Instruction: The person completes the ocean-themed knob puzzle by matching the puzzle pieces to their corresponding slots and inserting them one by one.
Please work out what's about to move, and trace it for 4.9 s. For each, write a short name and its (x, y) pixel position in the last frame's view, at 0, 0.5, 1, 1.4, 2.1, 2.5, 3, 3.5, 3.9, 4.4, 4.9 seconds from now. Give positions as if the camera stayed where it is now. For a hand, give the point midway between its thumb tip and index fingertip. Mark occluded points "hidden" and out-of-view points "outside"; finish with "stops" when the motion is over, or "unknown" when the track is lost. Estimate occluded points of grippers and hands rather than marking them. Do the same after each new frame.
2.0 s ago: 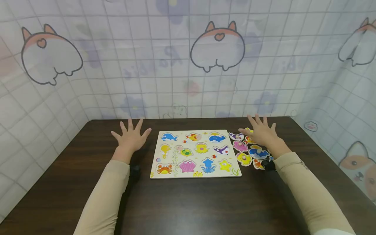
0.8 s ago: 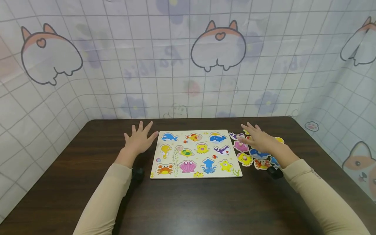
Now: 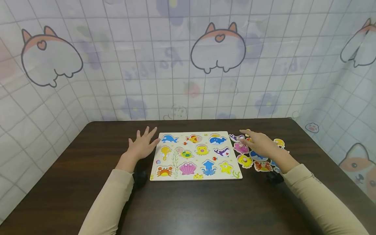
pink shell puzzle piece: (241, 149) (241, 149) (241, 149) (241, 149) (241, 148) (241, 146) (236, 147) (223, 151) (212, 154) (203, 159) (194, 162)
right hand: (237, 135) (237, 137) (236, 141) (237, 143) (236, 145) (236, 143) (231, 144) (220, 149) (209, 152) (200, 156) (192, 159)

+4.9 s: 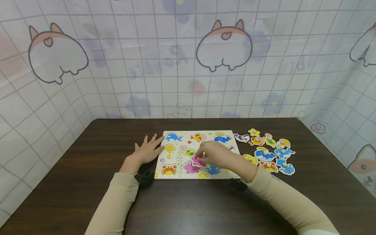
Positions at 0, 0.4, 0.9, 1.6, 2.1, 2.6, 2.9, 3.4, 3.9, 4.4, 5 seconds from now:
pink shell puzzle piece: (199, 161) (194, 164) (192, 167) stops
right hand: (196, 158) (192, 161) (189, 164) (188, 165) (187, 165) (187, 165) (190, 162) (209, 150) (229, 146) (242, 150) (245, 158)

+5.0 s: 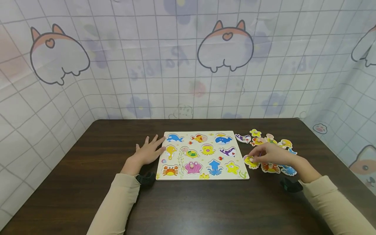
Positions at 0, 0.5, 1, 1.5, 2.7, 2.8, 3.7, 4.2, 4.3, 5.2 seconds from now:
yellow octopus puzzle piece: (251, 161) (251, 161) (250, 158) (250, 148) (223, 143) (221, 144) (209, 148) stops
right hand: (247, 158) (246, 159) (246, 156) (247, 147) (221, 142) (219, 143) (207, 145) (206, 147) stops

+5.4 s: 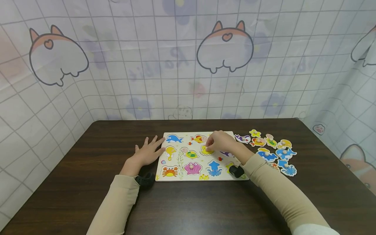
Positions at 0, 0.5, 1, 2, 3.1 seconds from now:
right hand: (205, 148) (206, 147) (216, 142) (245, 134) (254, 140)

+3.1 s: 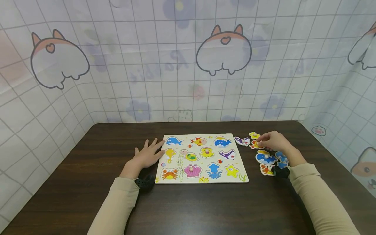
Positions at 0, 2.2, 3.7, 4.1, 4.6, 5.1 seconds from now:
orange and yellow fish puzzle piece: (257, 144) (238, 137) (204, 138) (199, 141) stops
right hand: (254, 142) (235, 135) (203, 137) (198, 139) stops

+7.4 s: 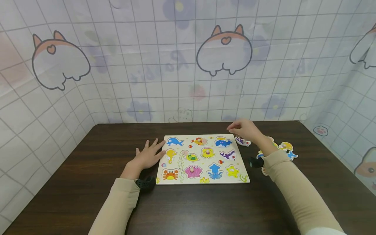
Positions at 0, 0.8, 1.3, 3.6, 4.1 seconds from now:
purple whale puzzle piece: (243, 142) (243, 142) (243, 142) (233, 146) (229, 150)
right hand: (227, 130) (242, 136) (242, 141) (233, 145) (230, 150)

